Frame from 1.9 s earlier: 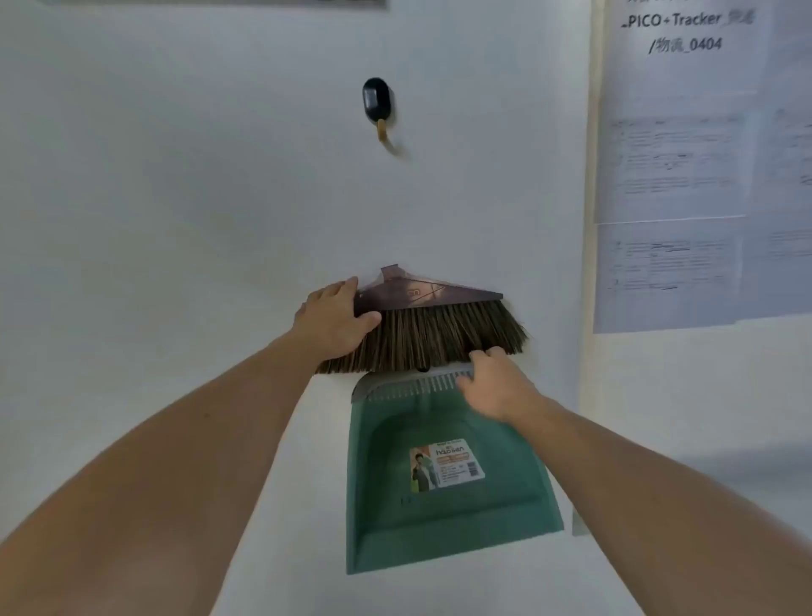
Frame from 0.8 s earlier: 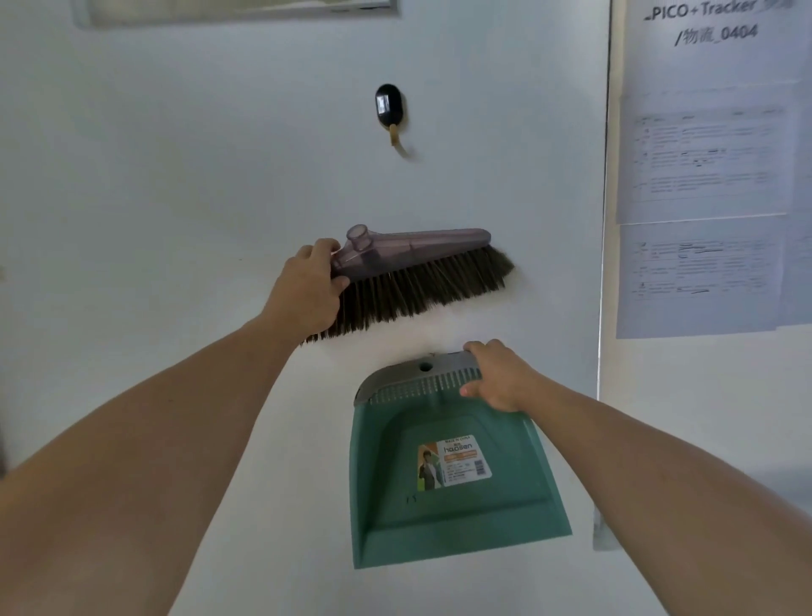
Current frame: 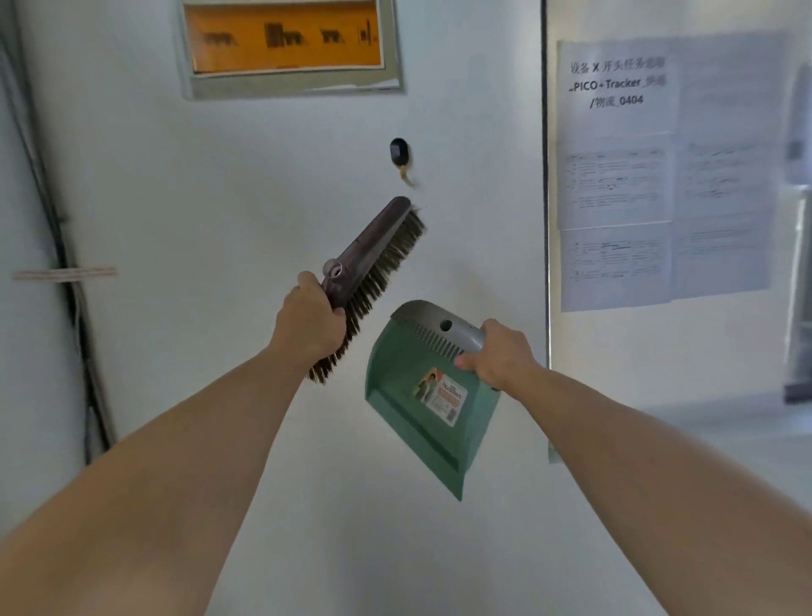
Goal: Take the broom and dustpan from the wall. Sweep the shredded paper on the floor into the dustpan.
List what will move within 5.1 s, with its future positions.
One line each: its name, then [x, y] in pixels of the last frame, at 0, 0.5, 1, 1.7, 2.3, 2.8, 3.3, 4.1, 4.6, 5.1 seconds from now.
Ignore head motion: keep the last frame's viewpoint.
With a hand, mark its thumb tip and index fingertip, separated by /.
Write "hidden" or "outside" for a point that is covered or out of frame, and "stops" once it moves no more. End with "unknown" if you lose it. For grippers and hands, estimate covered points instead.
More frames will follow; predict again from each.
brown broom head: [365, 273] [355, 366] [488, 533] outside hidden hidden outside outside outside outside
green dustpan: [433, 392] [474, 476] outside outside hidden outside outside outside outside outside
left hand: [338, 306]/[318, 295] [338, 404]/[325, 385] [484, 610]/[428, 559] unknown
right hand: [451, 360]/[475, 342] [497, 435]/[526, 430] [709, 607]/[722, 593] outside unknown

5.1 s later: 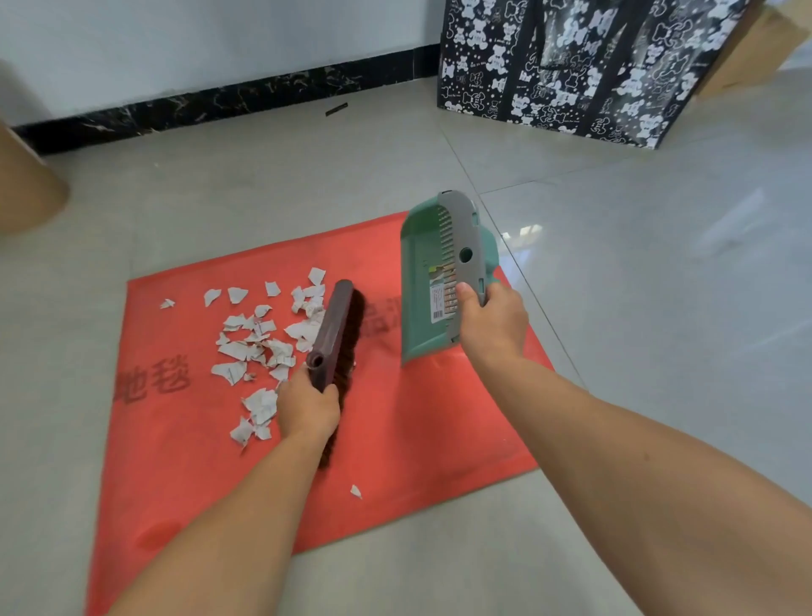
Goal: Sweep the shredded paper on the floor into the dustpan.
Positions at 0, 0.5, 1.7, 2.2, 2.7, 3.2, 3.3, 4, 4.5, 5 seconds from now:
brown broom head: [332, 356] [348, 414] [328, 360] [226, 349] [179, 348] [130, 342] [153, 341] [193, 312] [249, 311] [171, 365]
green dustpan: [443, 278] [411, 269] [409, 282] [379, 306] [363, 305] [373, 302] [374, 302] [385, 304] [390, 307] [375, 312]
left hand: [329, 384]/[314, 376] [340, 435]/[329, 422] [317, 414]/[307, 395] [228, 374]/[215, 363] [183, 375]/[161, 366] [140, 361]/[116, 359] [160, 364]/[144, 361] [189, 342]/[177, 329] [224, 332]/[235, 309] [173, 403]/[158, 382]
right hand: [464, 280]/[470, 302] [431, 274]/[442, 298] [428, 285]/[436, 307] [405, 292]/[414, 307] [397, 285]/[406, 303] [422, 281]/[439, 291] [424, 284]/[444, 292] [409, 305]/[453, 292] [420, 311]/[460, 303] [404, 320]/[447, 309]

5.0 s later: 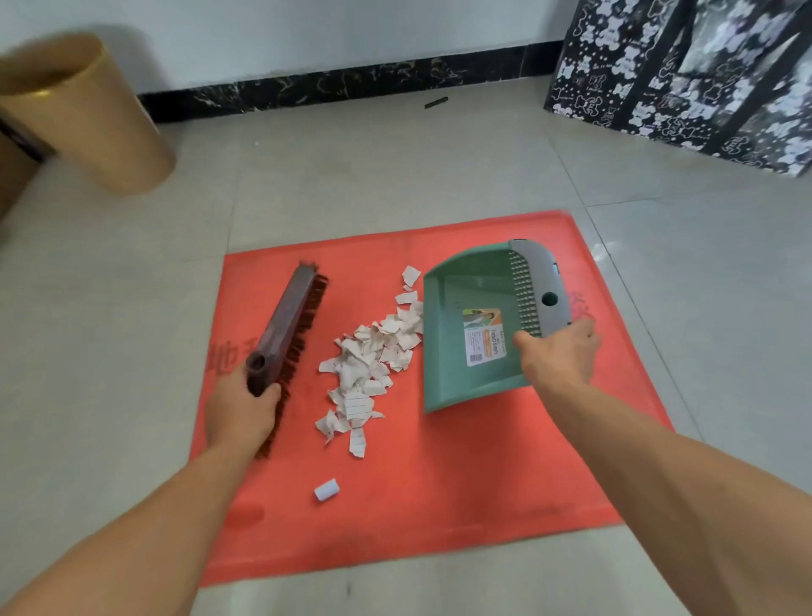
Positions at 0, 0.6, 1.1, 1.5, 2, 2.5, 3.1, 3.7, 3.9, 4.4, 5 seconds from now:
brown broom head: [278, 349] [306, 412] [312, 371] [297, 353] [319, 300] [367, 289] [309, 307] [345, 282] [340, 267] [336, 265] [333, 275]
green dustpan: [487, 324] [487, 334] [495, 337] [504, 338] [506, 337] [507, 337] [497, 349] [515, 340] stops
white shredded paper: [369, 363] [371, 363] [379, 355] [388, 350] [388, 350] [396, 352] [395, 362] stops
left hand: [277, 387]/[263, 364] [336, 417]/[305, 407] [323, 390]/[298, 373] [304, 381]/[291, 355] [321, 331]/[306, 309] [346, 308]/[352, 287] [293, 332]/[296, 306] [316, 299]/[325, 279] [315, 276]/[323, 254] [306, 268]/[322, 246] [301, 280]/[322, 260]
right hand: [523, 337]/[569, 331] [522, 346]/[569, 341] [529, 349]/[574, 348] [540, 353]/[581, 354] [547, 347]/[584, 353] [548, 348]/[582, 352] [536, 357]/[570, 358] [555, 348]/[588, 353] stops

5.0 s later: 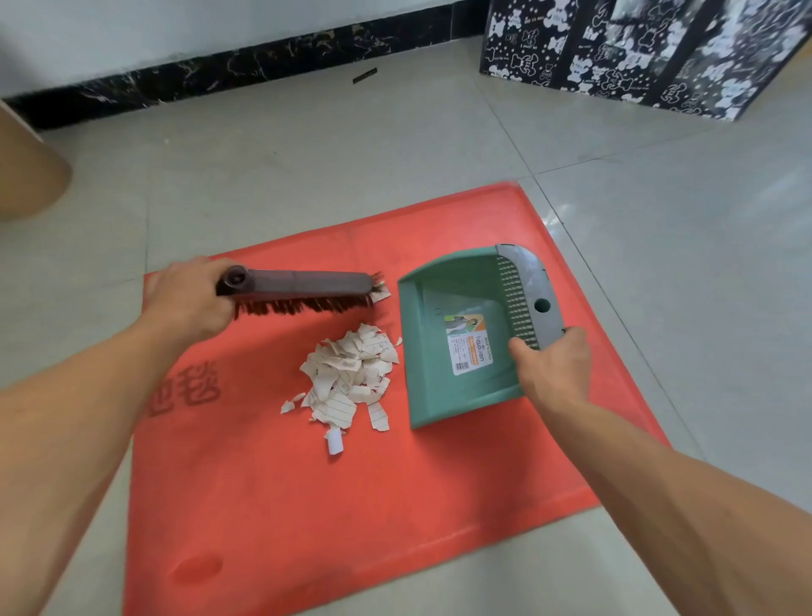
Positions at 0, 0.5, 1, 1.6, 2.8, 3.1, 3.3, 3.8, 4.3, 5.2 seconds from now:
brown broom head: [260, 288] [301, 313] [270, 298] [279, 392] [312, 331] [303, 377] [358, 378] [299, 362] [288, 355] [364, 380]
green dustpan: [473, 334] [471, 331] [471, 339] [467, 353] [474, 361] stops
white shredded paper: [348, 375] [347, 375] [348, 378] [347, 383] [463, 380] stops
left hand: [222, 300]/[245, 273] [280, 323]/[297, 302] [243, 331]/[257, 297] [289, 412]/[275, 383] [310, 369]/[289, 336] [310, 406]/[295, 370] [361, 406]/[349, 367] [300, 401]/[290, 367] [293, 392]/[276, 358] [370, 406]/[354, 373]
right hand: [517, 340]/[550, 339] [510, 334]/[546, 332] [511, 348]/[546, 345] [507, 366]/[536, 354] [509, 376]/[547, 370] stops

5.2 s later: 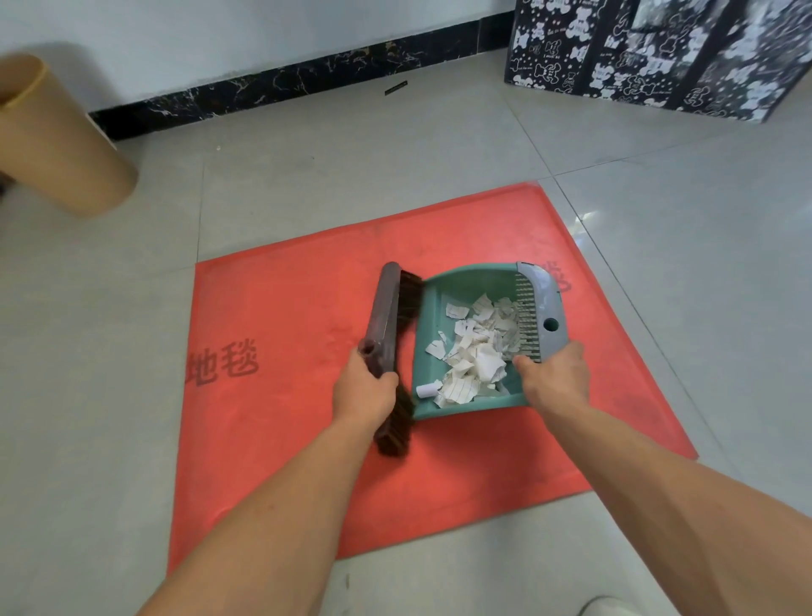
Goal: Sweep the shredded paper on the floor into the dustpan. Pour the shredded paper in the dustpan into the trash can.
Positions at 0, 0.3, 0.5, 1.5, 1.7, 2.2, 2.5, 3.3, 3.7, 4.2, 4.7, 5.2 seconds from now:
brown broom head: [387, 353] [357, 338] [374, 355] [360, 284] [293, 257] [21, 69] hidden hidden hidden hidden outside outside
green dustpan: [488, 342] [486, 342] [484, 344] [459, 333] [429, 309] [351, 170] hidden hidden hidden hidden outside outside
white shredded paper: [476, 353] [476, 353] [476, 353] [449, 343] [421, 320] [332, 199] hidden hidden hidden hidden outside outside
left hand: [392, 376]/[378, 347] [362, 363]/[343, 337] [377, 380]/[362, 348] [355, 315]/[337, 289] [295, 286]/[269, 257] [11, 136]/outside unknown
right hand: [520, 358]/[559, 353] [519, 357]/[560, 351] [516, 360]/[559, 354] [494, 352]/[532, 352] [461, 328]/[501, 326] [411, 190]/[495, 196] unknown

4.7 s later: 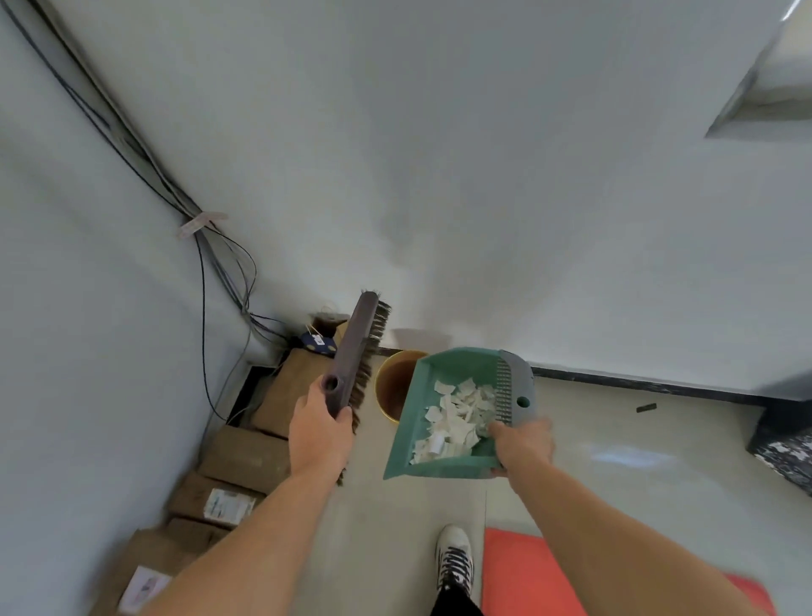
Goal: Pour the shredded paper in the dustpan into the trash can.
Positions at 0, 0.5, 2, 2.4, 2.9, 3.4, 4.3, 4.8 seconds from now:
brown broom head: [350, 375] [371, 367] [377, 358] [379, 344] [373, 341] [358, 362] [356, 337] [351, 260]
green dustpan: [462, 414] [432, 387] [418, 372] [422, 359] [421, 350] [417, 362] [410, 364] [423, 306]
white shredded paper: [455, 419] [433, 404] [397, 388] stops
left hand: [349, 405]/[328, 376] [368, 385]/[358, 368] [375, 375]/[368, 359] [376, 361]/[368, 344] [369, 361]/[361, 343] [354, 382]/[345, 364] [353, 358]/[344, 340] [341, 284]/[334, 259]
right hand: [493, 424]/[526, 426] [451, 391]/[472, 389] [423, 374]/[438, 374] [425, 370]/[439, 370] [438, 357]/[444, 348] [431, 367]/[437, 360] [419, 366]/[437, 348] [452, 291]/[474, 272]

